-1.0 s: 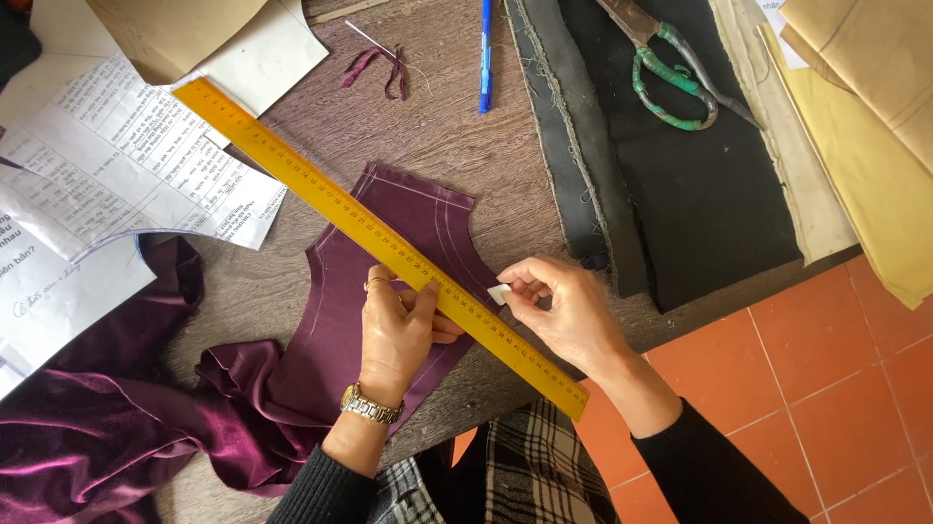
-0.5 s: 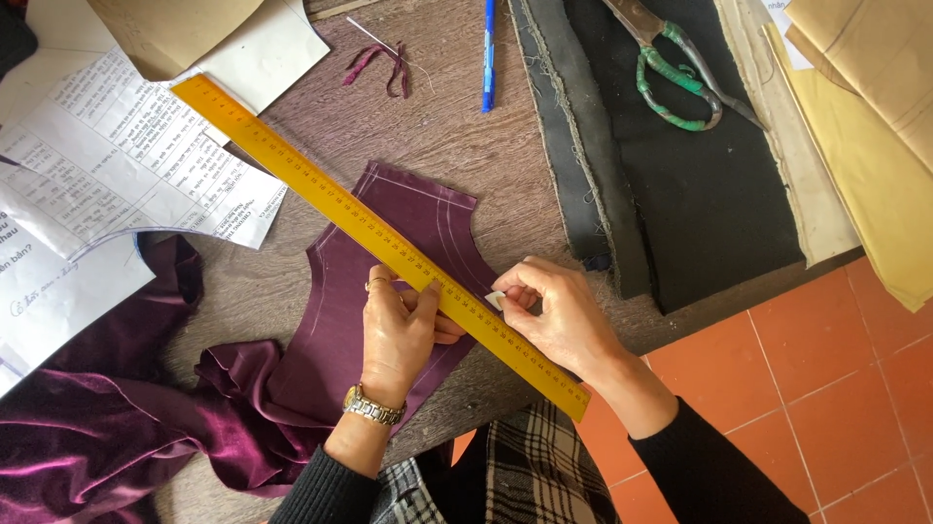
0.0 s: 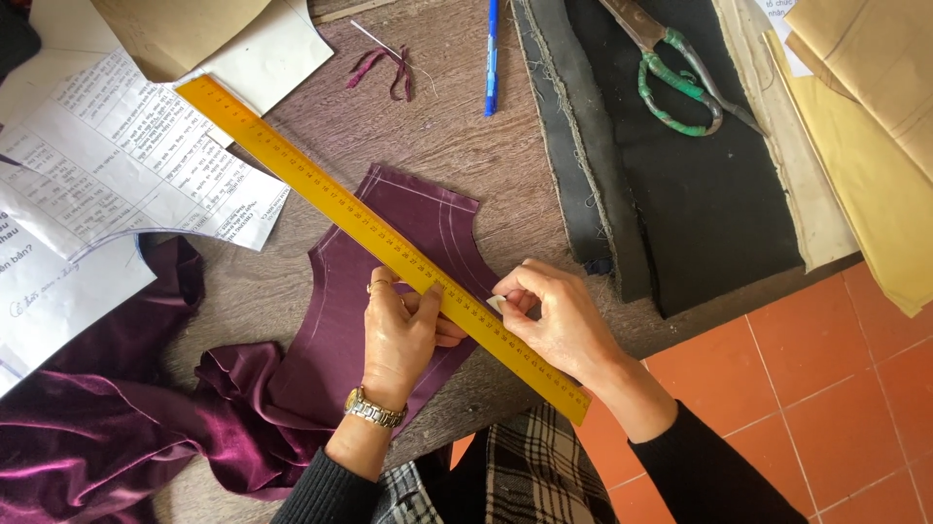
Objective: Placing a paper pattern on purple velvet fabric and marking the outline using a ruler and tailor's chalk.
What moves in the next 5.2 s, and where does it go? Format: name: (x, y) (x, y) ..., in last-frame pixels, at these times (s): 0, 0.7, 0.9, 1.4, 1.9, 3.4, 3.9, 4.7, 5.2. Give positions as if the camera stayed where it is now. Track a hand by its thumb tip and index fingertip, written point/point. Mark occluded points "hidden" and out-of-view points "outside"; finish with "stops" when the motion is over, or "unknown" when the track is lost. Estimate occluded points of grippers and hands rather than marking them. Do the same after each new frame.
yellow ruler: (383, 250) (382, 248) (383, 248) (382, 248) (261, 226) (417, 378) stops
white tailor's chalk: (497, 303) (495, 306) (491, 303) (512, 317) (561, 216) (518, 285) (509, 299) (502, 305) (502, 311)
left hand: (438, 288)/(417, 276) (437, 289)/(415, 278) (437, 288)/(415, 278) (437, 287)/(416, 276) (262, 262)/(267, 231) (396, 413)/(398, 367) stops
right hand: (504, 308)/(495, 296) (502, 310)/(493, 299) (498, 309)/(490, 298) (518, 321)/(515, 321) (570, 228)/(566, 207) (523, 298)/(511, 277) (514, 306)/(508, 296) (503, 310)/(500, 307) (512, 320)/(512, 325)

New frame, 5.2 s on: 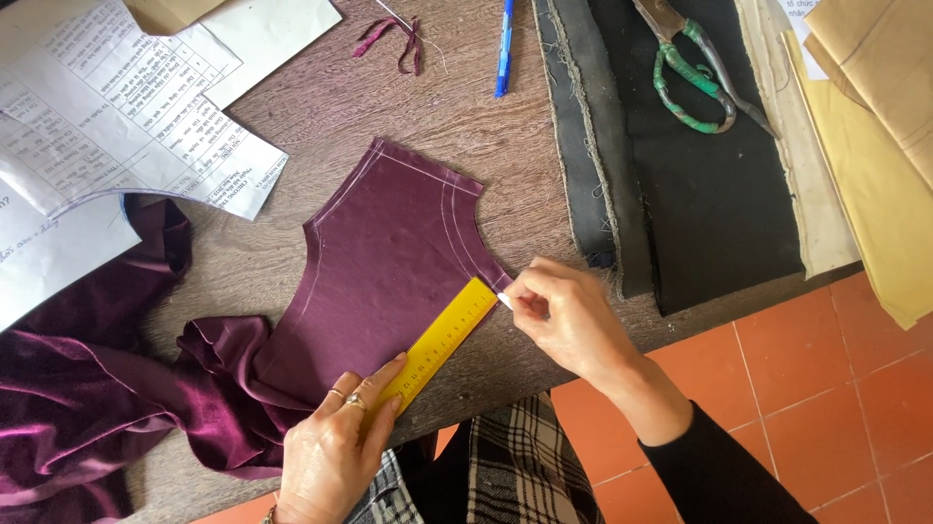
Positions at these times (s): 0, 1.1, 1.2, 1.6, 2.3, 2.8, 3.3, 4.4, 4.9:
yellow ruler: (411, 362) (402, 355) (401, 355) (400, 355) (369, 333) (350, 320) (197, 167) outside outside
white tailor's chalk: (504, 298) (497, 280) (497, 280) (495, 282) (532, 268) (512, 246) (451, 201) hidden hidden
left hand: (396, 400)/(396, 355) (383, 386)/(385, 342) (383, 386)/(385, 342) (384, 385)/(386, 343) (357, 363)/(359, 317) (348, 349)/(355, 308) (231, 216)/(225, 179) unknown
right hand: (514, 309)/(514, 312) (501, 282)/(500, 283) (500, 283)/(500, 284) (501, 286)/(499, 286) (539, 268)/(525, 265) (517, 252)/(511, 246) (462, 215)/(465, 205) outside outside

